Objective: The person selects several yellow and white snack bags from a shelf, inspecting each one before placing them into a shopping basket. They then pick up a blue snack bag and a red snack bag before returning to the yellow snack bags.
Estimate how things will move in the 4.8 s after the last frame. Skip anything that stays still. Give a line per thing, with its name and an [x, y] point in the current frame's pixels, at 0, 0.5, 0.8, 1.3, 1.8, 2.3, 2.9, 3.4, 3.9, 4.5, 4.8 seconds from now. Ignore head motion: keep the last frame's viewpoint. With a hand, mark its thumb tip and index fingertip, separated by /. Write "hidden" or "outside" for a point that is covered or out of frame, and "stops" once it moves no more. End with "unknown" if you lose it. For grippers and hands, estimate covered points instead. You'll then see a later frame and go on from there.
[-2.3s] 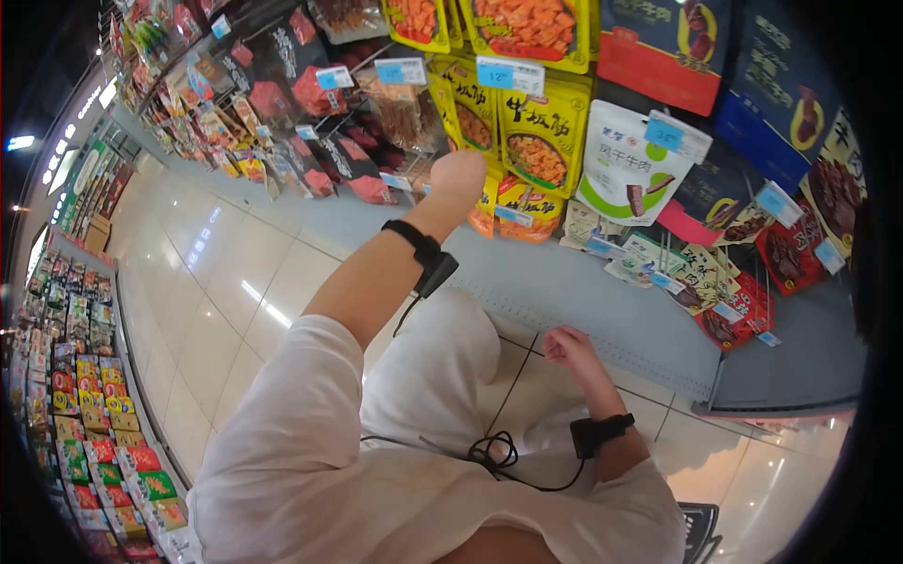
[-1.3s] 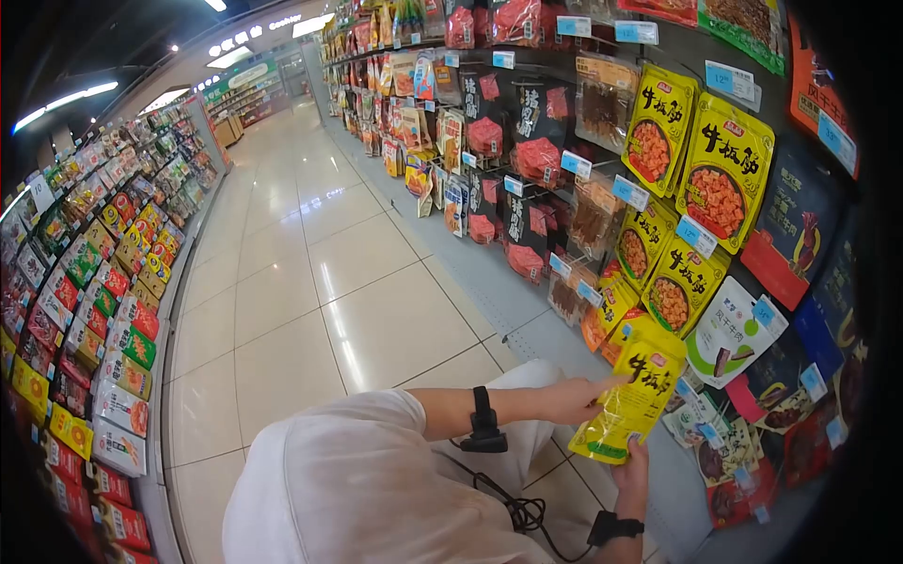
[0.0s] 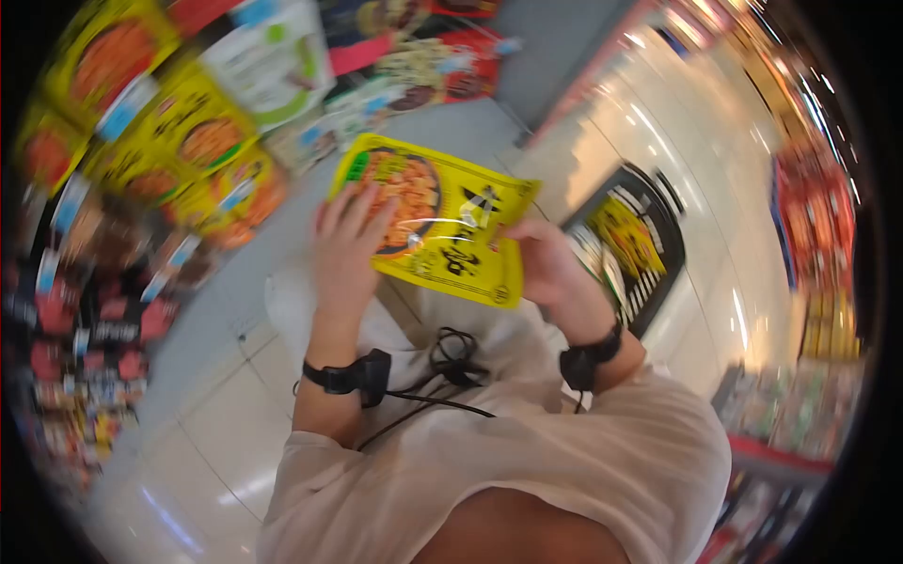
yellow snack bag with green stripe: [430, 220] [553, 227] [637, 239] [614, 262] [590, 250] stops
left hand: [371, 235]/[389, 202] [492, 243]/[509, 209] [494, 235]/[502, 202] [494, 235]/[498, 205] [490, 235]/[493, 203] [477, 239]/[482, 205] [369, 272]/[361, 234] [249, 298]/[231, 269] [171, 171]/[158, 165] [197, 155]/[183, 157] [201, 149]/[198, 143]
right hand: [511, 230]/[476, 220] [583, 232]/[575, 218] [658, 250]/[652, 246] [630, 265]/[623, 263] [586, 274]/[576, 269] [610, 215]/[601, 222] [355, 199]/[356, 215] [332, 224]/[338, 236] [321, 213]/[323, 226] [329, 207]/[330, 221] [325, 218]/[325, 231]

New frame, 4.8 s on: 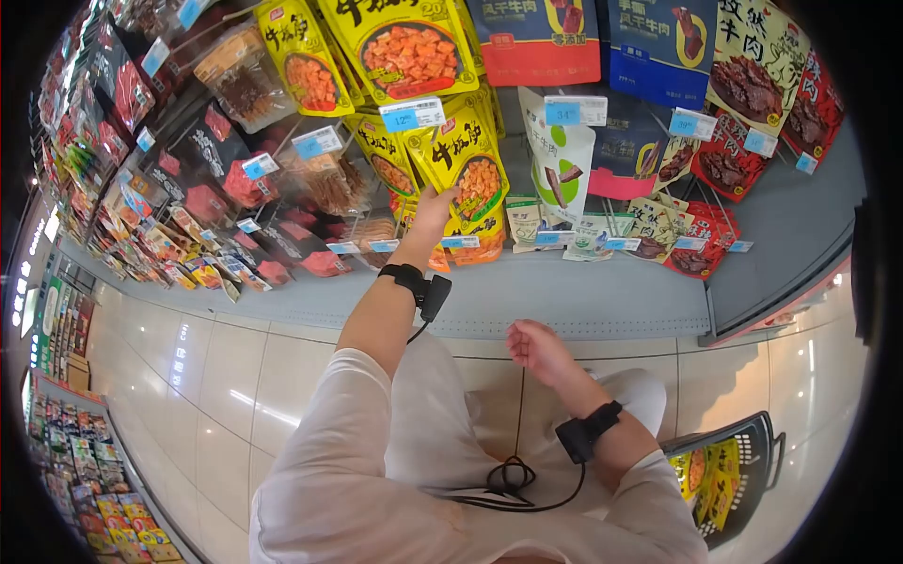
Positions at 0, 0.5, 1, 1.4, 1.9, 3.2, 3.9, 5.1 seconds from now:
yellow snack bag with green stripe: [463, 166] [466, 201] [503, 308] [532, 331] [541, 320] [727, 515] [685, 517] hidden
left hand: [456, 188]/[456, 180] [436, 217]/[439, 202] [454, 314]/[466, 293] [481, 359]/[505, 344] [469, 335]/[486, 309] [538, 343]/[551, 323] [531, 342]/[544, 322] [464, 336]/[469, 311]
right hand: [520, 323]/[512, 333] [515, 328]/[506, 337] [569, 319]/[566, 306] [570, 340]/[571, 315] [610, 319]/[585, 305] [724, 520]/[734, 512] [663, 522]/[664, 523] [473, 388]/[480, 405]

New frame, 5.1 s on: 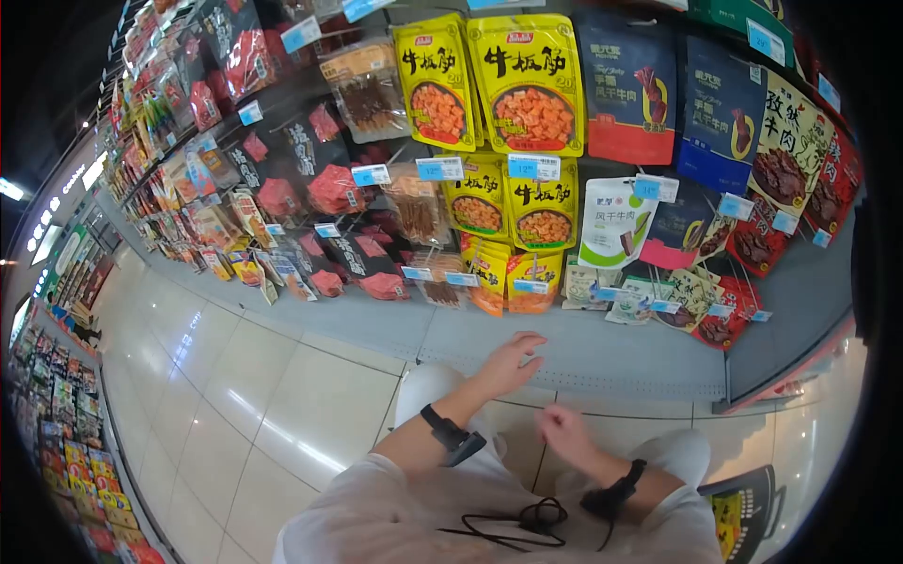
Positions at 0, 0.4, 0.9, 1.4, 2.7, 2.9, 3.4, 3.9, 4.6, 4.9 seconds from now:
yellow snack bag with red stripe: [435, 85] [435, 85] [436, 73] [424, 72] [375, 114] [426, 190] [564, 329] [560, 327] [574, 348] [578, 359]
left hand: [540, 363]/[547, 342] [477, 261]/[471, 252] [482, 121]/[445, 115] [463, 114]/[421, 94] [397, 139]/[403, 135] [442, 238]/[449, 225] [549, 354]/[555, 341] [559, 366]/[563, 345] [559, 366]/[565, 356] [548, 350]/[570, 359]
right hand: [543, 410]/[546, 426] [517, 434]/[529, 437] [517, 432]/[525, 431] [537, 419]/[548, 421] [549, 410]/[561, 415] [578, 376]/[581, 385] [591, 366]/[586, 355] [588, 365]/[584, 357] [599, 358]/[598, 341] [617, 350]/[616, 322]

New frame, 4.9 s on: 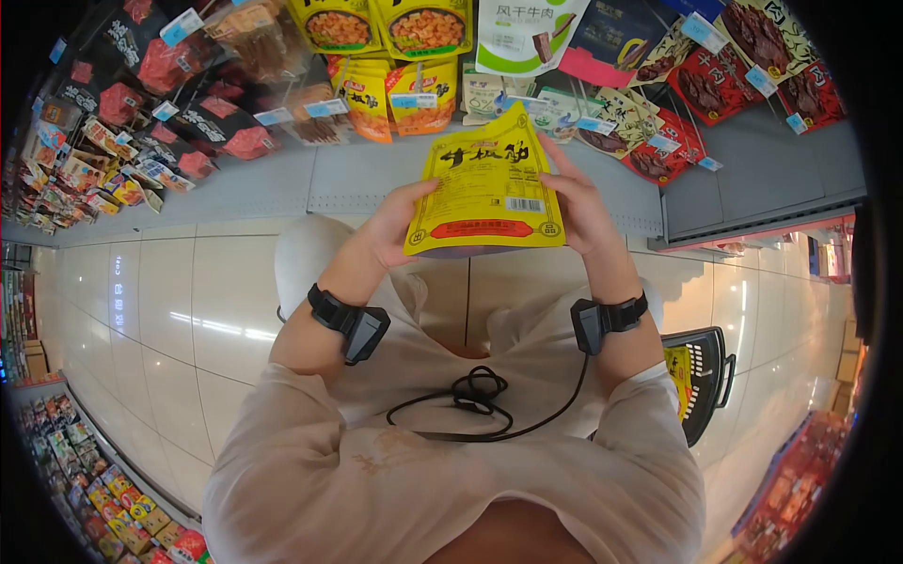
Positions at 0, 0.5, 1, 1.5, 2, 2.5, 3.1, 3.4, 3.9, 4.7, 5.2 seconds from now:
yellow snack bag with red stripe: [485, 189] [486, 197] [486, 200] [478, 164] [485, 159] [487, 138] [491, 176] [490, 170] [483, 167] [626, 191] [714, 416]
left hand: [440, 181]/[474, 190] [437, 179]/[480, 218] [437, 179]/[480, 219] [468, 225]/[481, 195] [450, 192]/[466, 187] [482, 215]/[480, 170] [453, 179]/[452, 160] [461, 205]/[475, 186] [460, 200]/[468, 184] [461, 202]/[472, 161] [483, 215]/[496, 179]
right hand: [541, 177]/[535, 139] [536, 187]/[512, 182] [535, 187]/[510, 182] [524, 193]/[511, 159] [537, 185]/[541, 138] [478, 214]/[493, 168] [523, 188]/[508, 171] [517, 190]/[507, 182] [523, 188]/[518, 174] [678, 236]/[672, 217] [722, 415]/[724, 411]

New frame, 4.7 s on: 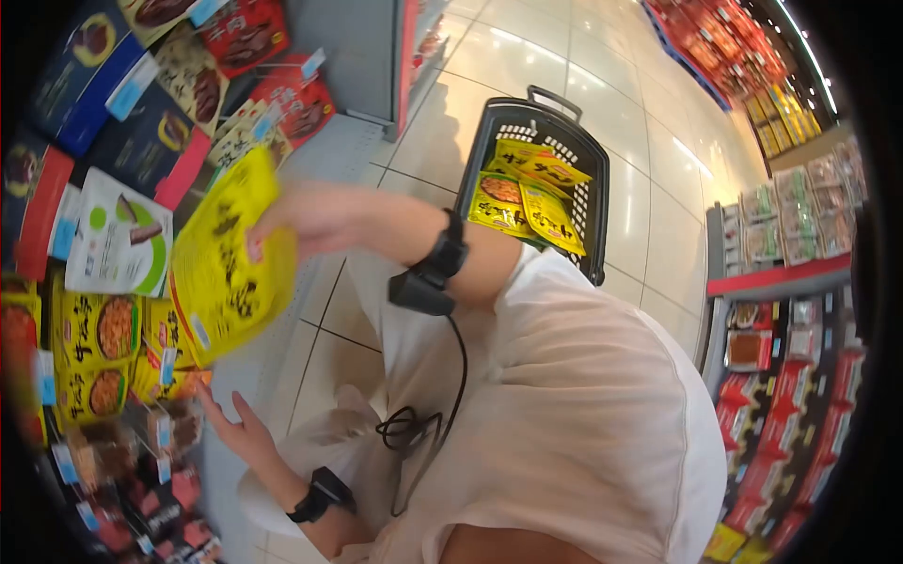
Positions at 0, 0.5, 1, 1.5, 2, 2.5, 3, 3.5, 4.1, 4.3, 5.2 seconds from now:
yellow snack bag with red stripe: [233, 257] [575, 140] [546, 157] stops
left hand: [231, 398]/[197, 383] [252, 374]/[224, 352] [258, 374]/[232, 351] [259, 377]/[232, 354] [243, 393]/[220, 377] [189, 478]/[169, 466] [100, 504]/[93, 507] unknown
right hand: [258, 239]/[244, 234] [573, 136]/[570, 131] [575, 141]/[570, 138] [538, 138]/[528, 140] [196, 364]/[201, 363] [229, 413]/[235, 417] [223, 411]/[230, 426] [226, 409]/[232, 424] [235, 403]/[240, 417] [238, 396]/[243, 410] [242, 390]/[252, 407]

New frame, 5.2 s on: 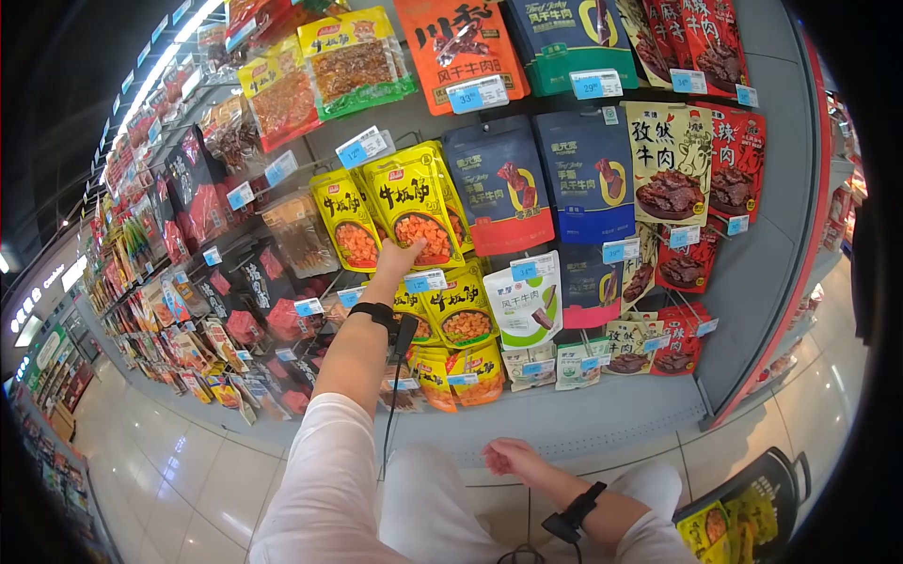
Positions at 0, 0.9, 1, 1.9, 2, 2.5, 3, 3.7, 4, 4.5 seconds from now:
yellow snack bag with red stripe: [412, 209] [418, 206] [417, 206] [415, 204] [416, 206] [406, 243] [511, 392] [530, 406] [529, 402] [522, 424]
left hand: [425, 242]/[391, 242] [415, 268]/[423, 248] [411, 267]/[413, 260] [385, 226]/[378, 207] [382, 229]/[376, 211] [378, 295]/[373, 276] [461, 411]/[459, 395] [503, 441]/[510, 429] [501, 437]/[509, 427] [495, 426]/[497, 404]
right hand: [495, 444]/[484, 454] [492, 441]/[485, 453] [492, 441]/[485, 454] [492, 442]/[486, 458] [492, 442]/[485, 458] [515, 423]/[504, 439] [549, 400]/[541, 391] [546, 402]/[540, 398] [551, 397]/[546, 394] [549, 416]/[537, 417]

